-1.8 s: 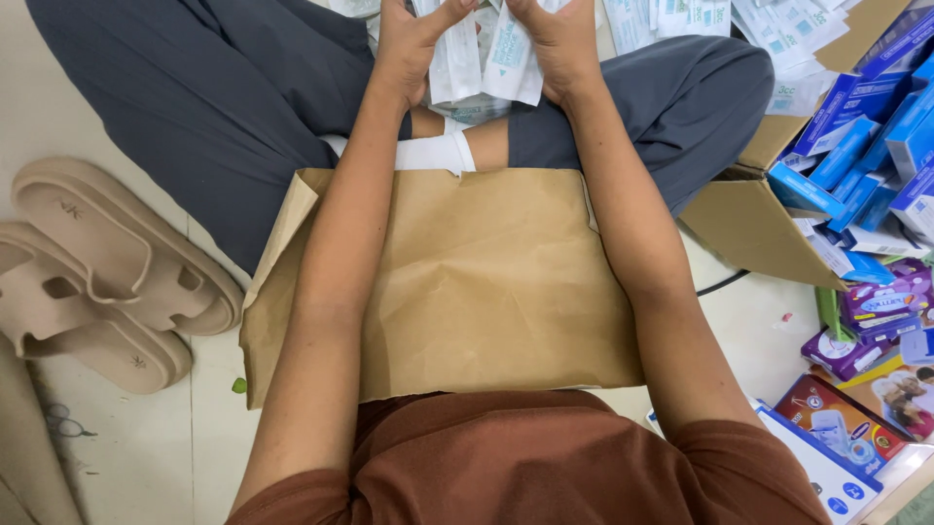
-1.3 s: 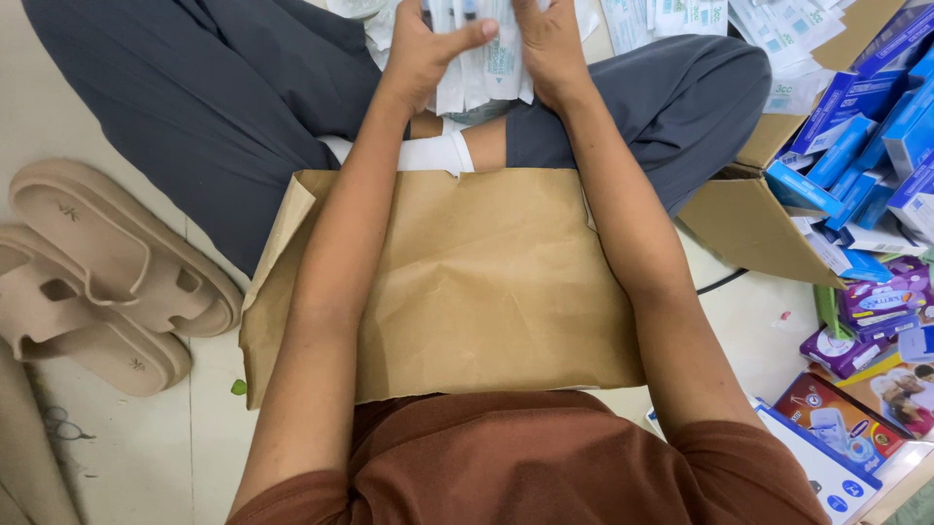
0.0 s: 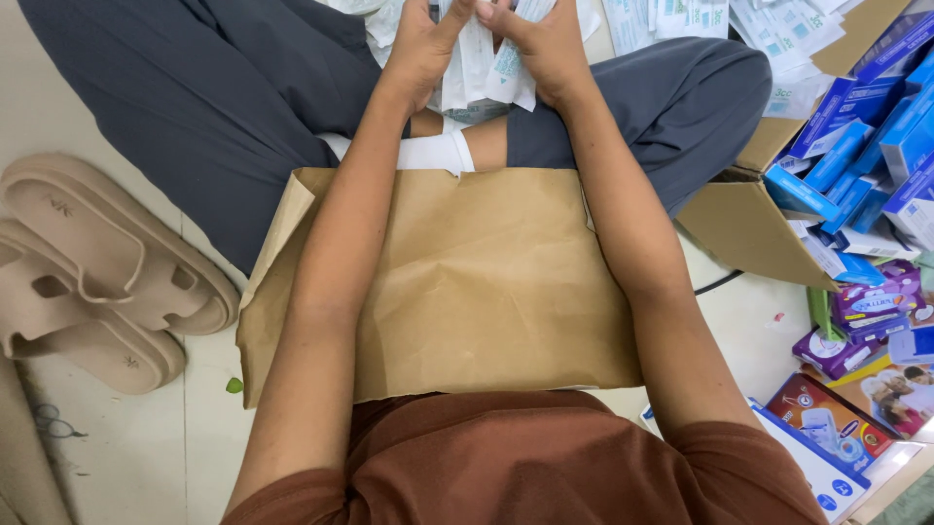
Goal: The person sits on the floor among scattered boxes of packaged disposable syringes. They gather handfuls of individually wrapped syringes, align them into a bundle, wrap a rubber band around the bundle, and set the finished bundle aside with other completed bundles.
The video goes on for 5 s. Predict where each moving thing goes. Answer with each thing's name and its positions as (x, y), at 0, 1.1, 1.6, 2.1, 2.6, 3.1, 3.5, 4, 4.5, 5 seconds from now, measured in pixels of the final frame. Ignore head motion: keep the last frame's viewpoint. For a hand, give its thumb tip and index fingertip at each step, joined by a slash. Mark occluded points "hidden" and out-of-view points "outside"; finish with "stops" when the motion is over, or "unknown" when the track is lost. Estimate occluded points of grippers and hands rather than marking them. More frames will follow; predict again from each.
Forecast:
left hand: outside (478, 6)/(467, 2) outside (483, 7)/(479, 9) outside (465, 1)/outside outside outside outside outside/(439, 7)
right hand: (480, 13)/(498, 6) (477, 19)/outside (512, 1)/outside (484, 14)/(506, 4) outside (467, 32)/(493, 9) outside (480, 19)/outside (517, 0)/outside (498, 11)/outside

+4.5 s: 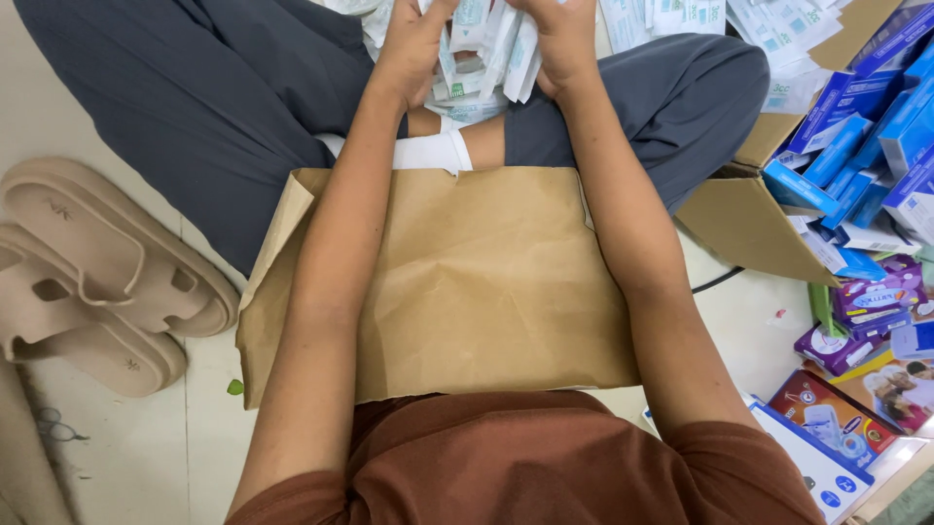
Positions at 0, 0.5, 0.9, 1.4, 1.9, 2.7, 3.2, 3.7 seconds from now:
bundle of wrapped syringes: (489, 44) (483, 49) (476, 59) (477, 49) (480, 54) (484, 56) (481, 51) (470, 53)
left hand: outside outside/(434, 7) (475, 9)/(466, 15) outside (491, 43)/(478, 7) (498, 33)/(471, 14) (485, 15)/(463, 9) (452, 0)/outside
right hand: outside (493, 10)/outside (471, 33)/(483, 13) (487, 7)/outside (491, 3)/outside (500, 5)/outside (506, 5)/outside outside/(546, 7)

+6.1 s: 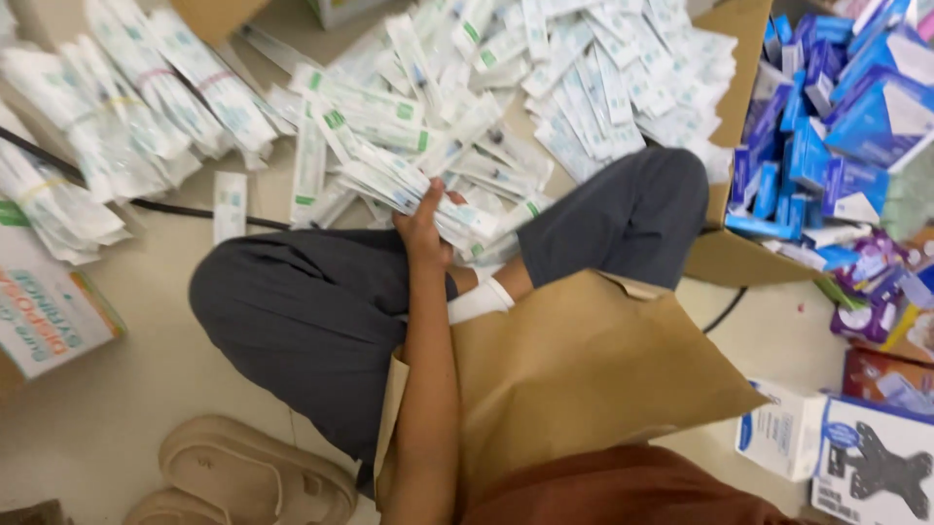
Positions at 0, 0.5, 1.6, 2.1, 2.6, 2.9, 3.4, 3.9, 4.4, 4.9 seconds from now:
bundle of wrapped syringes: (409, 190) (417, 203) (372, 212) (368, 217) (364, 217) (369, 204) (384, 201) stops
left hand: (443, 191)/(430, 186) (443, 191)/(427, 178) (427, 216)/(404, 206) (414, 222)/(394, 214) (408, 215)/(389, 209) (410, 205)/(390, 188) (427, 207)/(405, 178) (421, 208)/(407, 195) (422, 216)/(406, 206) (419, 212)/(404, 202)
right hand: outside/(761, 513) (832, 454)/(813, 439) (464, 179)/(454, 172) unknown

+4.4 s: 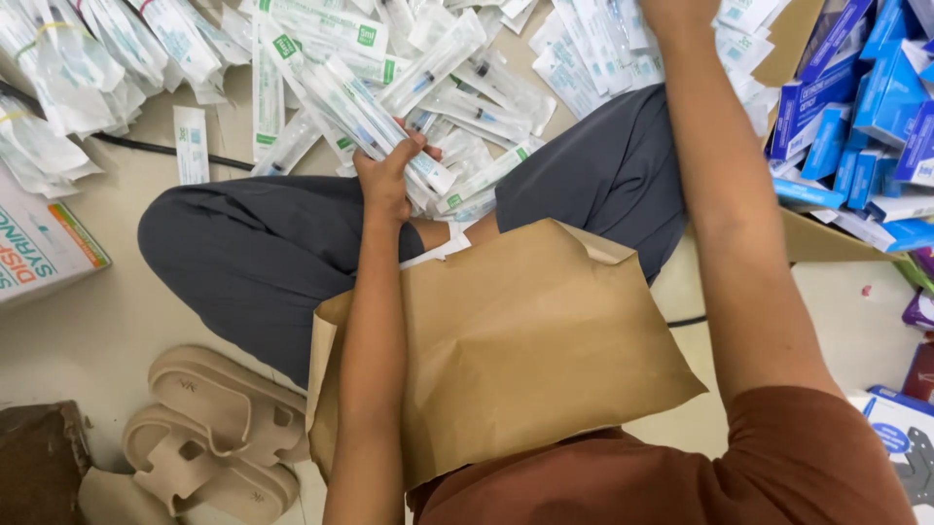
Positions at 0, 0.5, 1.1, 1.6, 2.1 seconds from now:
bundle of wrapped syringes: (372, 124) (371, 120) (358, 113) (442, 128) (435, 131)
single wrapped syringe: hidden hidden (577, 5) (483, 123) hidden
left hand: (418, 139)/(402, 125) (415, 135)/(400, 120) (405, 117)/(390, 99) (476, 167)/(474, 127) (466, 169)/(461, 121)

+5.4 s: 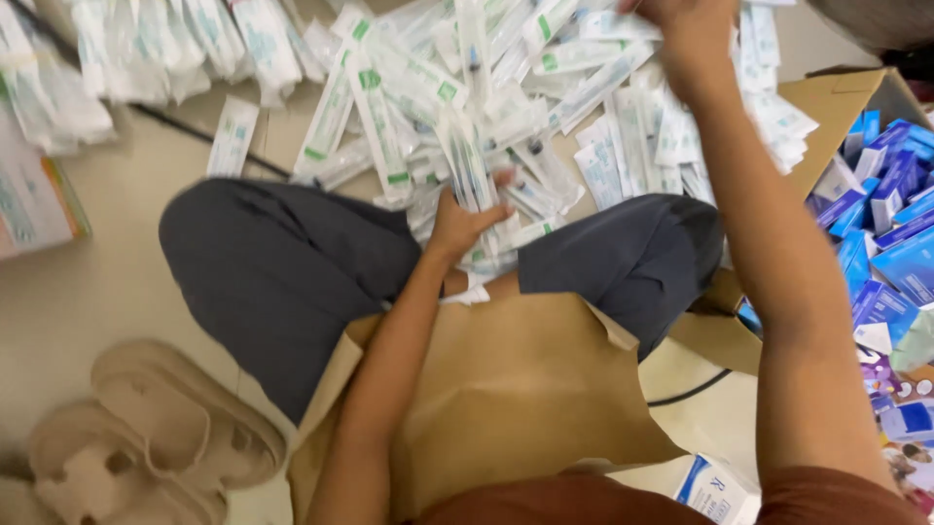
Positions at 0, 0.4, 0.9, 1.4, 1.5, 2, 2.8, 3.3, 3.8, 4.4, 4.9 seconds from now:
bundle of wrapped syringes: (471, 175) (455, 200) (393, 239) (457, 231) (453, 224) (482, 222) (539, 222) (542, 211) (554, 239) (546, 226) (526, 254)
green rubber band: hidden (519, 215) (527, 214) (537, 213) (532, 217) (587, 195) (587, 222) (560, 215) (608, 212) (592, 214) hidden
left hand: (509, 212)/(503, 182) (491, 219)/(485, 210) (388, 224)/(401, 211) (477, 232)/(481, 215) (470, 223)/(476, 211) (489, 213)/(500, 214) (535, 262)/(522, 245) (536, 255)/(516, 231) (562, 290)/(531, 220) (526, 272)/(511, 221) (550, 232)/(565, 223)
right hand: (617, 39)/(616, 43) (547, 179)/(545, 184) (608, 217)/(558, 251) (566, 231)/(510, 204) (587, 213)/(534, 212) (593, 187)/(595, 180) (588, 231)/(537, 191) (539, 205)/(540, 186) (581, 204)/(580, 201) (572, 205)/(564, 195) (525, 200)/(527, 175)

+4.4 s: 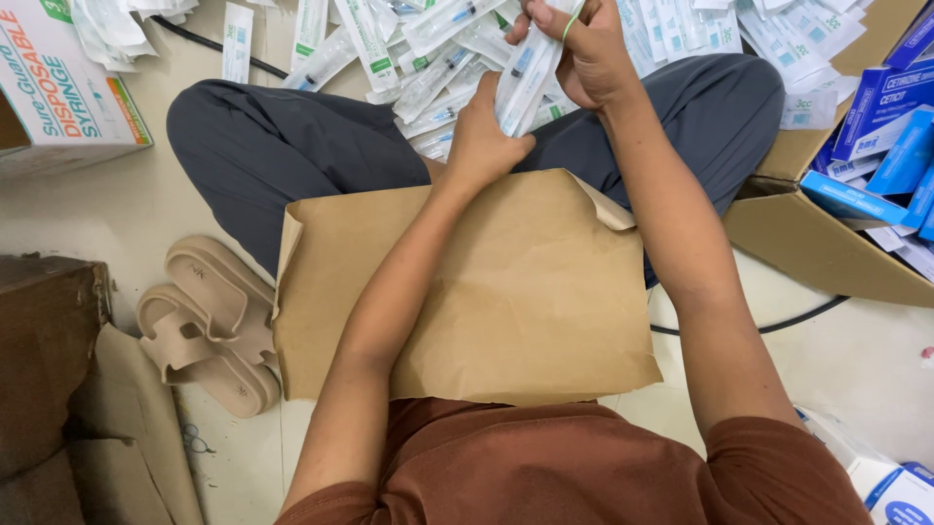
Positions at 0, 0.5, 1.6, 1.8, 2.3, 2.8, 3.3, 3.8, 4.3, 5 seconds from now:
bundle of wrapped syringes: (533, 66) (517, 105) (491, 126) (489, 102) (522, 59) (501, 54) (513, 64) (515, 61) outside (462, 6)
green rubber band: (569, 28) hidden (496, 123) (498, 124) hidden hidden hidden hidden hidden hidden
left hand: (528, 133)/(509, 77) (516, 55)/(532, 41) (480, 148)/(476, 123) (494, 161)/(491, 117) (501, 99)/(491, 86) (521, 144)/(521, 132) (498, 108)/(491, 113) (526, 102)/(465, 25) outside (545, 6)/outside
right hand: (539, 18)/(532, 11) (525, 51)/(524, 20) (489, 152)/(471, 136) (484, 134)/(459, 112) (512, 6)/(522, 2) (463, 1)/(473, 16) outside/(530, 17) outside/(540, 13) outside outside

